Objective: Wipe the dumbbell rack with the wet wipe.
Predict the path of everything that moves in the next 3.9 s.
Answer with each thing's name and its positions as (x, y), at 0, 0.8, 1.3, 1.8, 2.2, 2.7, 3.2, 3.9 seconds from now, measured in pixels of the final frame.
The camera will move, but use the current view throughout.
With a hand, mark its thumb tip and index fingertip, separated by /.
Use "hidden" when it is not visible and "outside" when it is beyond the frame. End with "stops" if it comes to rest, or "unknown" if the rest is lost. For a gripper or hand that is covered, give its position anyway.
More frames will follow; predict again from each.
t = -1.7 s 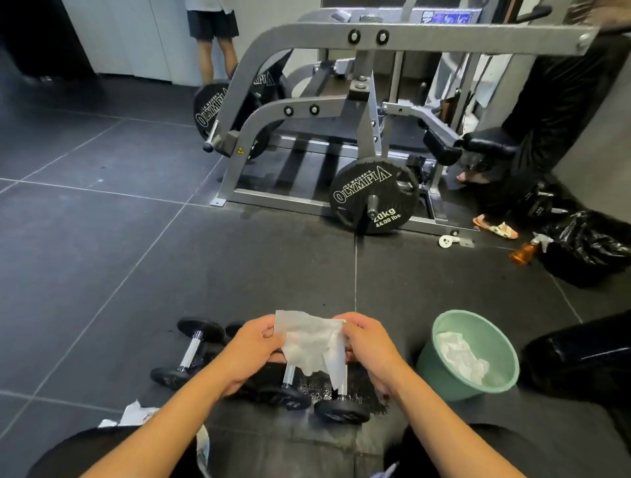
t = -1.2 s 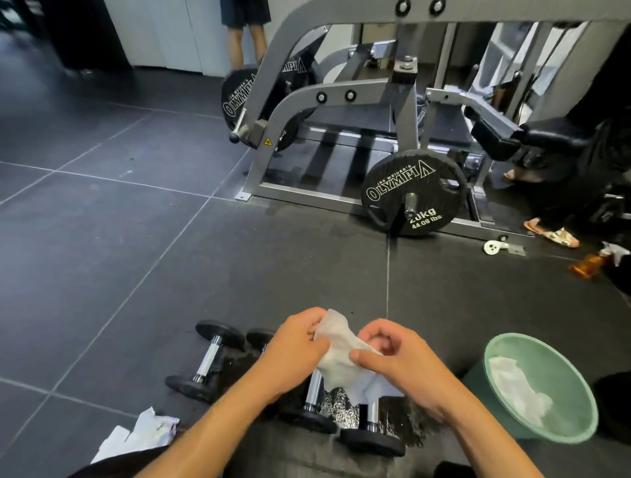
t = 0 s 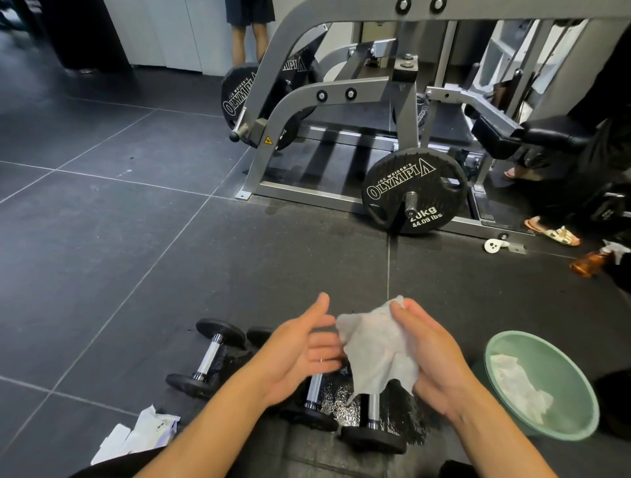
white wet wipe: (378, 348) (354, 325) (364, 332) (358, 333) (352, 360) (371, 339) (356, 338) (361, 339)
left hand: (334, 301)/(342, 325) (319, 314)/(334, 300) (309, 329)/(325, 342) (325, 300)/(343, 309) (335, 308)/(342, 323) (352, 336)/(360, 343) (338, 332)/(345, 321) (330, 322)/(334, 311)
right hand: (389, 306)/(391, 316) (386, 316)/(381, 304) (401, 331)/(402, 333) (399, 325)/(385, 307) (361, 338)/(354, 350) (372, 320)/(367, 320) (375, 326)/(369, 318) (384, 328)/(376, 330)

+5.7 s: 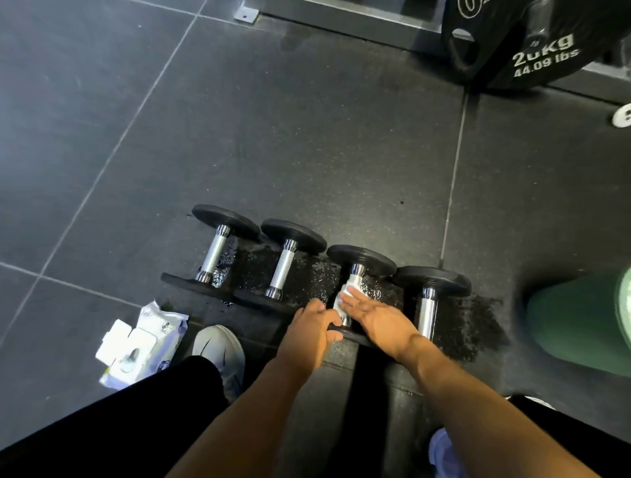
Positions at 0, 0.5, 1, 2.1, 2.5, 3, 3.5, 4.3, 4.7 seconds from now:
white wet wipe: (348, 295) (350, 284) (351, 273) (338, 306) (410, 292) (415, 330) (412, 329) (381, 308) (277, 249)
black dumbbell with chrome handle: (282, 269) (282, 269) (282, 269) (282, 269) (282, 269) (282, 269) (282, 269) (282, 269) (247, 271)
left hand: (330, 331)/(326, 323) (333, 332)/(335, 327) (328, 334)/(336, 328) (337, 336)/(335, 325) (336, 335)/(333, 325) (338, 336)/(337, 327) (340, 338)/(339, 328) (307, 293)/(294, 288) (270, 293)/(279, 320)

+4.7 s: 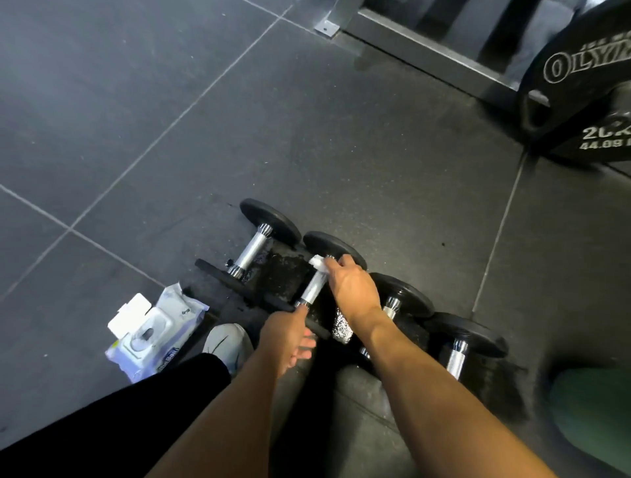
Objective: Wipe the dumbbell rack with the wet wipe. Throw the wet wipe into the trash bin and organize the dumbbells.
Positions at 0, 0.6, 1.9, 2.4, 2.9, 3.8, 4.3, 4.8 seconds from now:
white wet wipe: (319, 263) (323, 268) (268, 284) (462, 325) outside hidden hidden hidden
left hand: (304, 307)/(307, 337) (306, 314)/(307, 334) (313, 321)/(305, 341) (469, 300)/(463, 326) outside (582, 287)/(577, 306) unknown
right hand: (338, 275)/(328, 259) (340, 276)/(332, 260) (273, 281)/(262, 277) (495, 332)/(472, 322) outside outside outside (579, 409)/(571, 419)

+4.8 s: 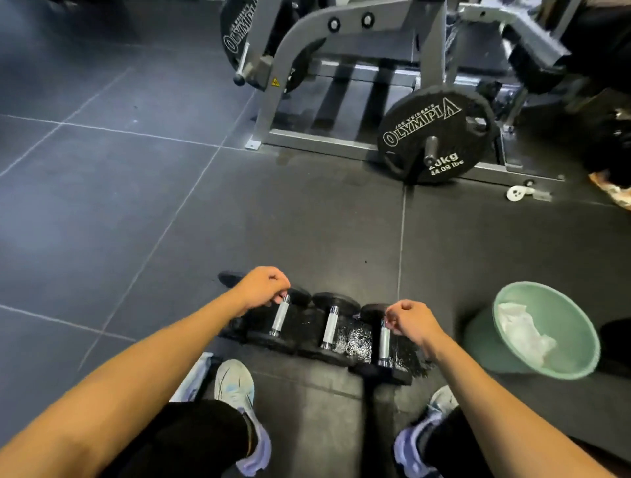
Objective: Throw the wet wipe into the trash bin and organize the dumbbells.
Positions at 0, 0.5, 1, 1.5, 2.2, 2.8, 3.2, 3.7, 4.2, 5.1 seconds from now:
left hand: (284, 287)/(286, 293) (281, 305)/(279, 311) (336, 330)/(327, 326) (333, 333)/(330, 327) (336, 329)/(327, 329) (286, 321)/(281, 314) (285, 323)/(283, 316) (286, 323)/(283, 314) (285, 315)/(276, 316) (230, 317)/(224, 307)
right hand: (392, 318)/(387, 323) (359, 328)/(357, 335) (377, 337)/(395, 339) (378, 341)/(386, 335) (379, 341)/(392, 340) (383, 346)/(390, 341) (383, 346)/(389, 340) (384, 347)/(393, 341) (381, 347)/(386, 338) (383, 352)/(387, 343)

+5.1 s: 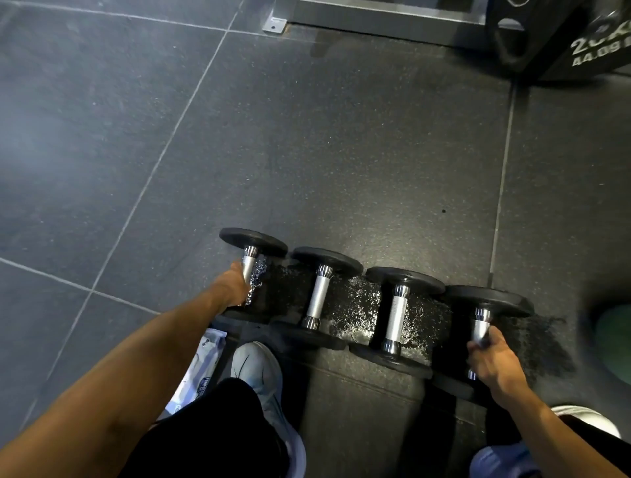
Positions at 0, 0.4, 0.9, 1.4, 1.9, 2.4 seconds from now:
left hand: (247, 287)/(240, 270) (256, 290)/(250, 273) (258, 282)/(252, 264) (254, 287)/(248, 269) (255, 288)/(249, 271) (269, 292)/(252, 274)

